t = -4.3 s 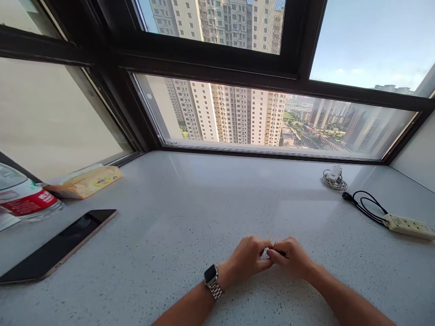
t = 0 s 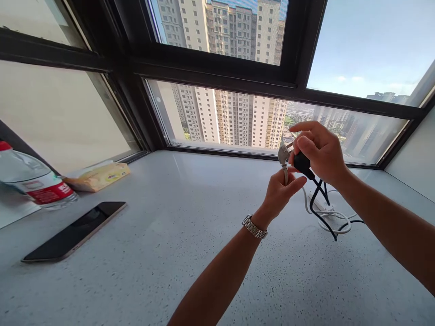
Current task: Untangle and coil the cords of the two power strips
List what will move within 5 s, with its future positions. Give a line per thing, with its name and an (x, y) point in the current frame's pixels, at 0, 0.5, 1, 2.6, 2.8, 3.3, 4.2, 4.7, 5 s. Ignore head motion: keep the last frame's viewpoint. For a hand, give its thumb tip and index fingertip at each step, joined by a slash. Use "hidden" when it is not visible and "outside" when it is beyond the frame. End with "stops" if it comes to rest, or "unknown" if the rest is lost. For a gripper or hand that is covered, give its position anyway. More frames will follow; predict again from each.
cream power strip with black cord: (319, 190) (388, 232) (376, 234) (395, 242) (397, 240) (397, 230) (394, 234) (389, 230) (396, 232)
white power strip with white cord: (322, 205) (328, 213) (320, 202) (330, 208) (329, 208) (327, 208) (326, 207) (328, 208) (330, 209)
left hand: (304, 178)/(294, 183) (276, 170)/(280, 181) (198, 151)/(202, 163) unknown
right hand: (299, 135)/(291, 134) (306, 182)/(311, 164) (289, 220)/(288, 224) (349, 226)/(355, 234) (351, 228)/(356, 234) (357, 219)/(366, 229) (304, 220)/(305, 227) (271, 229)/(275, 214) (236, 212)/(231, 205)

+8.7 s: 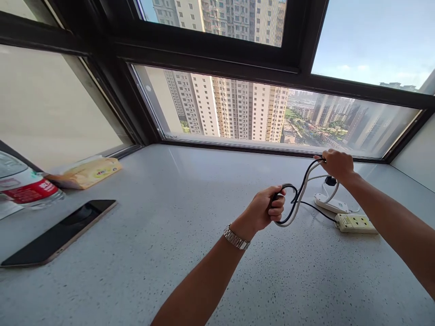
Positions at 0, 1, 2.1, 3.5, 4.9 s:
cream power strip with black cord: (356, 224) (343, 222) (364, 225) (318, 225) (313, 230)
white power strip with white cord: (331, 204) (326, 205) (340, 206) (345, 212) (331, 214)
left hand: (282, 187)/(283, 195) (272, 181)/(274, 190) (249, 171)/(252, 173) (249, 174)/(248, 177) (265, 174)/(264, 179)
right hand: (316, 158)/(323, 161) (310, 180)/(314, 183) (310, 184)/(310, 189) (311, 182)/(311, 188) (291, 166)/(285, 174)

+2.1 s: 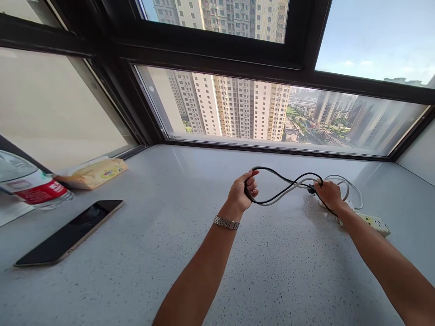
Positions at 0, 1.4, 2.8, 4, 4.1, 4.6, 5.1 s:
cream power strip with black cord: (370, 225) (324, 224) (319, 229) (333, 241) (333, 241) (282, 220) hidden
white power strip with white cord: (345, 205) (351, 211) (338, 214) (332, 214) (332, 214) (334, 215) hidden
left hand: (253, 170)/(257, 172) (254, 173)/(253, 177) (270, 173)/(269, 178) (270, 178)/(278, 182) (268, 178)/(274, 182) (218, 176)/(221, 173) unknown
right hand: (314, 183)/(314, 188) (315, 181)/(316, 187) (295, 164)/(289, 173) (275, 177)/(264, 182) (273, 178)/(260, 182) (273, 216)/(273, 196) (322, 188)/(335, 185)

